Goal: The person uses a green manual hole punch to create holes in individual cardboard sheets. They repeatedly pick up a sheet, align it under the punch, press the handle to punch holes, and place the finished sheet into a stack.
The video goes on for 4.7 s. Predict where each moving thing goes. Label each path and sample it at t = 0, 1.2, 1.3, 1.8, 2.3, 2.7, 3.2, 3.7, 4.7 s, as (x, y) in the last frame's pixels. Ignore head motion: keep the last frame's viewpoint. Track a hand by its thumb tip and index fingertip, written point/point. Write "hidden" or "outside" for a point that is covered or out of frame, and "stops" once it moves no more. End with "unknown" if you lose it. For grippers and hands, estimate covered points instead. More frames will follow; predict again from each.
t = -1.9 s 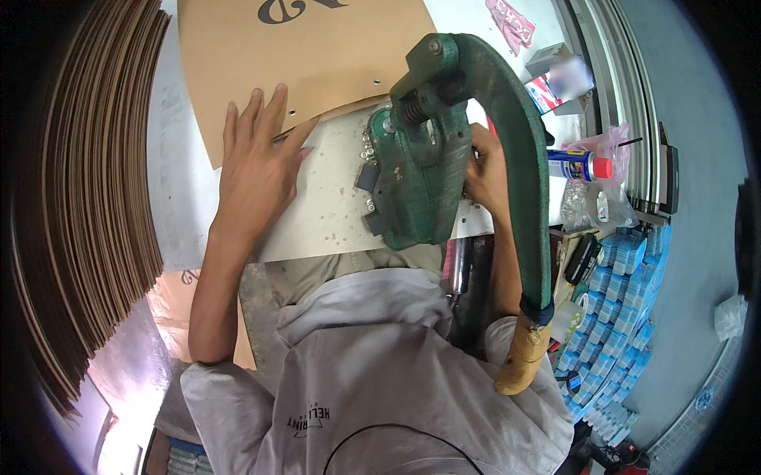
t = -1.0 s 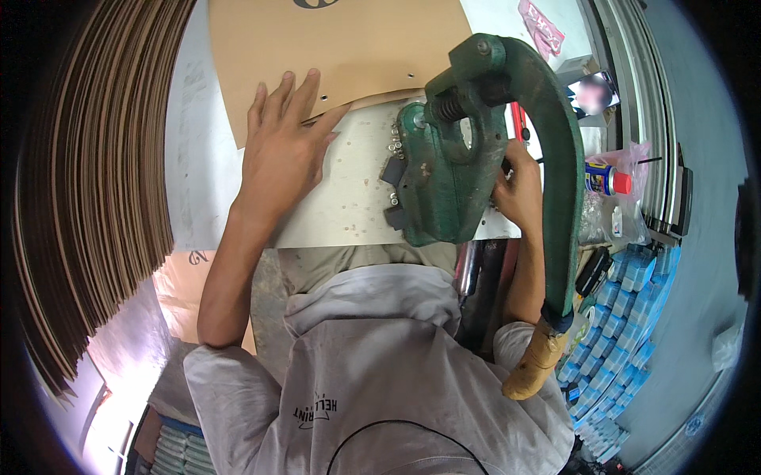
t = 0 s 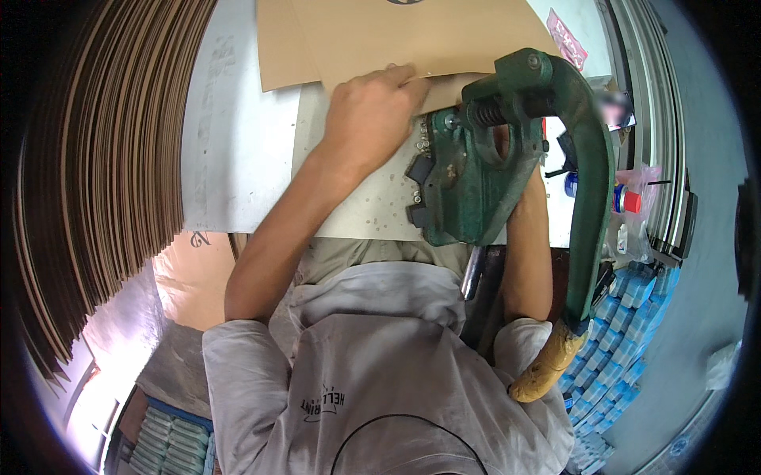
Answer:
brown printed cardboard sheet: (416, 36) (423, 38) (425, 37) (432, 13) hidden hidden hidden hidden hidden
green punch lever with yellow grip: (591, 214) (591, 214) (582, 245) (579, 271) stops
left hand: (399, 103)/(415, 88) (450, 126)/(438, 114) (447, 125)/(435, 112) (443, 127)/(437, 109) (142, 7)/outside unknown
right hand: (481, 115)/(478, 106) (619, 228)/(612, 184) (559, 344)/(566, 270) (608, 319)/(605, 237) (527, 188)/(537, 182) (526, 189)/(533, 184) (524, 182)/(526, 178) (519, 182)/(523, 179) (511, 193)/(517, 191)

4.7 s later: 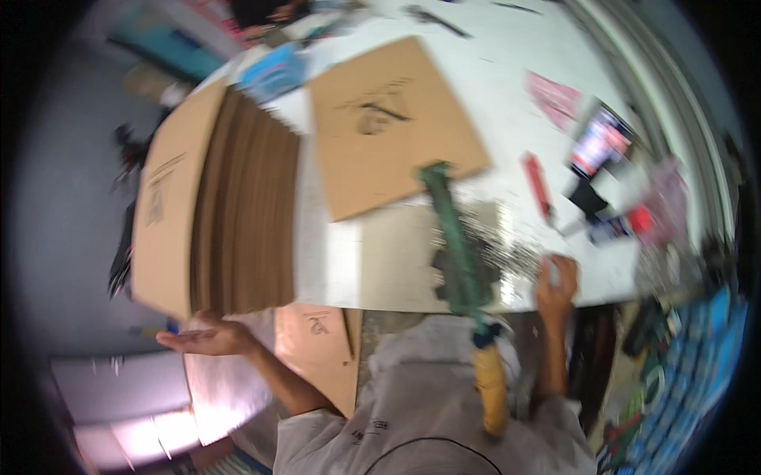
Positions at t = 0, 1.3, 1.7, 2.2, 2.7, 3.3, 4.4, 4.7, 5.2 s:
left hand: (192, 311)/(159, 337) (211, 140)/(197, 136) (211, 142)/(208, 141) (224, 143)/(196, 130) (225, 142)/(196, 129) (222, 101)/(216, 87) (142, 336)/(144, 304) (146, 342)/(142, 309) (204, 300)/(171, 322)

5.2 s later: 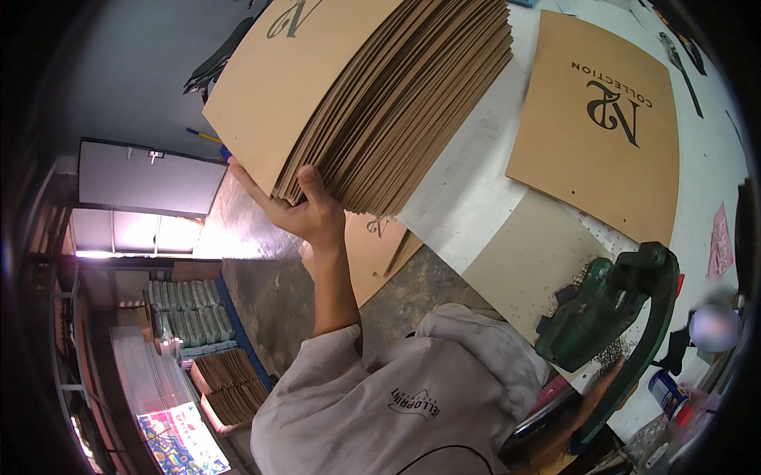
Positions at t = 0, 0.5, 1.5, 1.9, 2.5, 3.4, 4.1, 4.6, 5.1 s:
left hand: (302, 166)/(235, 165) (279, 164)/(240, 161) (298, 166)/(275, 153) (299, 171)/(261, 162) (240, 206)/(193, 199) (284, 52)/(282, 37) (240, 145)/(215, 96) (549, 255)/(559, 242) (534, 241)/(540, 228)
right hand: (610, 367)/(622, 363) (610, 366)/(622, 362) (609, 365)/(619, 364) (612, 364)/(620, 364) (616, 364)/(623, 363) (609, 361)/(619, 363) (616, 321)/(619, 313) (630, 313)/(630, 317) (640, 380)/(646, 375)

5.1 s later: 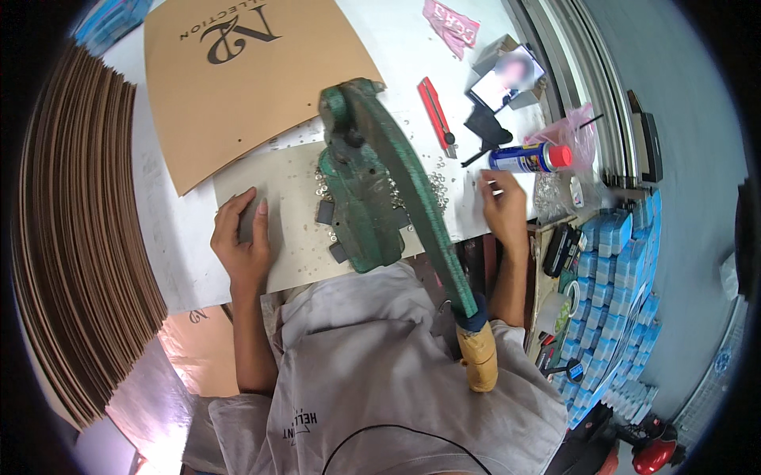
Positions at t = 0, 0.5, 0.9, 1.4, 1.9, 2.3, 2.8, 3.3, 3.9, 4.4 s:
red utility knife: (436, 115) (436, 115) (436, 115) (435, 105) (438, 57) (438, 57) (425, 51) (421, 44) stops
left hand: (260, 207)/(253, 194) (257, 204)/(249, 192) (255, 205)/(248, 195) (255, 205)/(247, 195) (256, 202)/(248, 192) (257, 203)/(249, 192) (260, 202)/(252, 192) (262, 203)/(254, 191) (266, 204)/(257, 191) (285, 128)/(285, 94)
right hand: (482, 178)/(483, 169) (456, 182)/(455, 171) (459, 159)/(456, 144) (427, 134)/(434, 123) (416, 153)/(444, 136) (425, 109)/(442, 96) (410, 52)/(437, 59) (434, 113)/(436, 102) (404, 143)/(403, 135) (364, 164)/(361, 151)

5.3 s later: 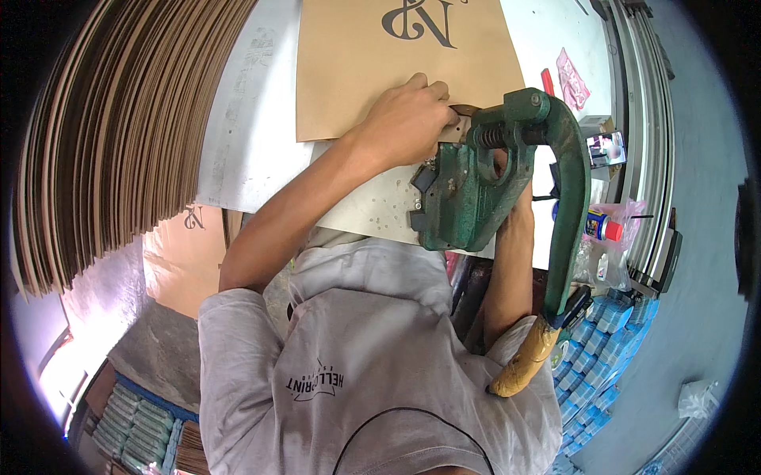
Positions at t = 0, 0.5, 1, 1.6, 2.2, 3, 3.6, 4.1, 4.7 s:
brown printed cardboard sheet: (404, 57) (407, 63) (407, 61) (399, 79) (398, 64) (408, 61) (456, 64) (459, 74) (404, 24)
green punch lever with yellow grip: (571, 232) (571, 232) (571, 232) (524, 234) (571, 235) stops
left hand: (432, 130)/(446, 118) (448, 150)/(452, 134) (448, 145)/(451, 130) (449, 148)/(451, 131) (393, 131)/(428, 114) (378, 109)/(424, 90) (443, 143)/(451, 126) (449, 153)/(450, 133) (411, 37)/(414, 31)
right hand: (500, 142)/(491, 133) (490, 155)/(485, 152) (494, 151)/(488, 153) (468, 316)/(479, 265) (494, 178)/(502, 168) (466, 157)/(473, 138) (495, 141)/(487, 137) (534, 238)/(544, 193) (514, 182)/(517, 174)

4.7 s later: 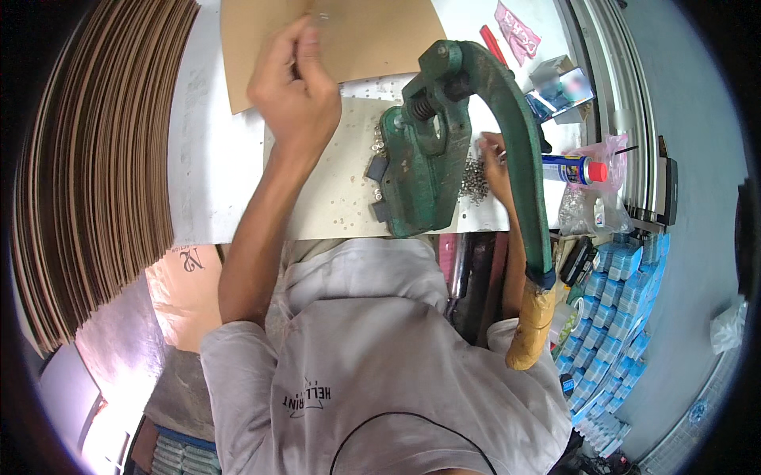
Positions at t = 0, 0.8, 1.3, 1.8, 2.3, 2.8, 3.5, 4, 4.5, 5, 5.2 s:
brown printed cardboard sheet: (375, 42) (325, 30) (328, 50) (332, 66) (333, 64) (335, 45) (341, 40) (373, 38) (373, 50) (351, 24) outside
green punch lever with yellow grip: (529, 196) (529, 196) (529, 196) (529, 196) (509, 180) (527, 184) stops
left hand: (311, 35)/(316, 28) (339, 77)/(339, 57) (368, 107)/(388, 90) (394, 135)/(389, 118) (391, 128)/(393, 115) (325, 133)/(353, 106) (331, 111)/(373, 82) (379, 111)/(384, 97) (395, 134)/(392, 111) (359, 98)/(369, 77) (241, 36)/(251, 24)
right hand: (482, 147)/(483, 138) (418, 129)/(422, 105) (446, 111)/(432, 104) (488, 132)/(489, 130) (515, 375)/(473, 272) (482, 145)/(487, 148) (412, 146)/(421, 116) (442, 108)/(431, 99) (549, 153)/(539, 124) (598, 335)/(575, 233) (550, 185)/(524, 164)

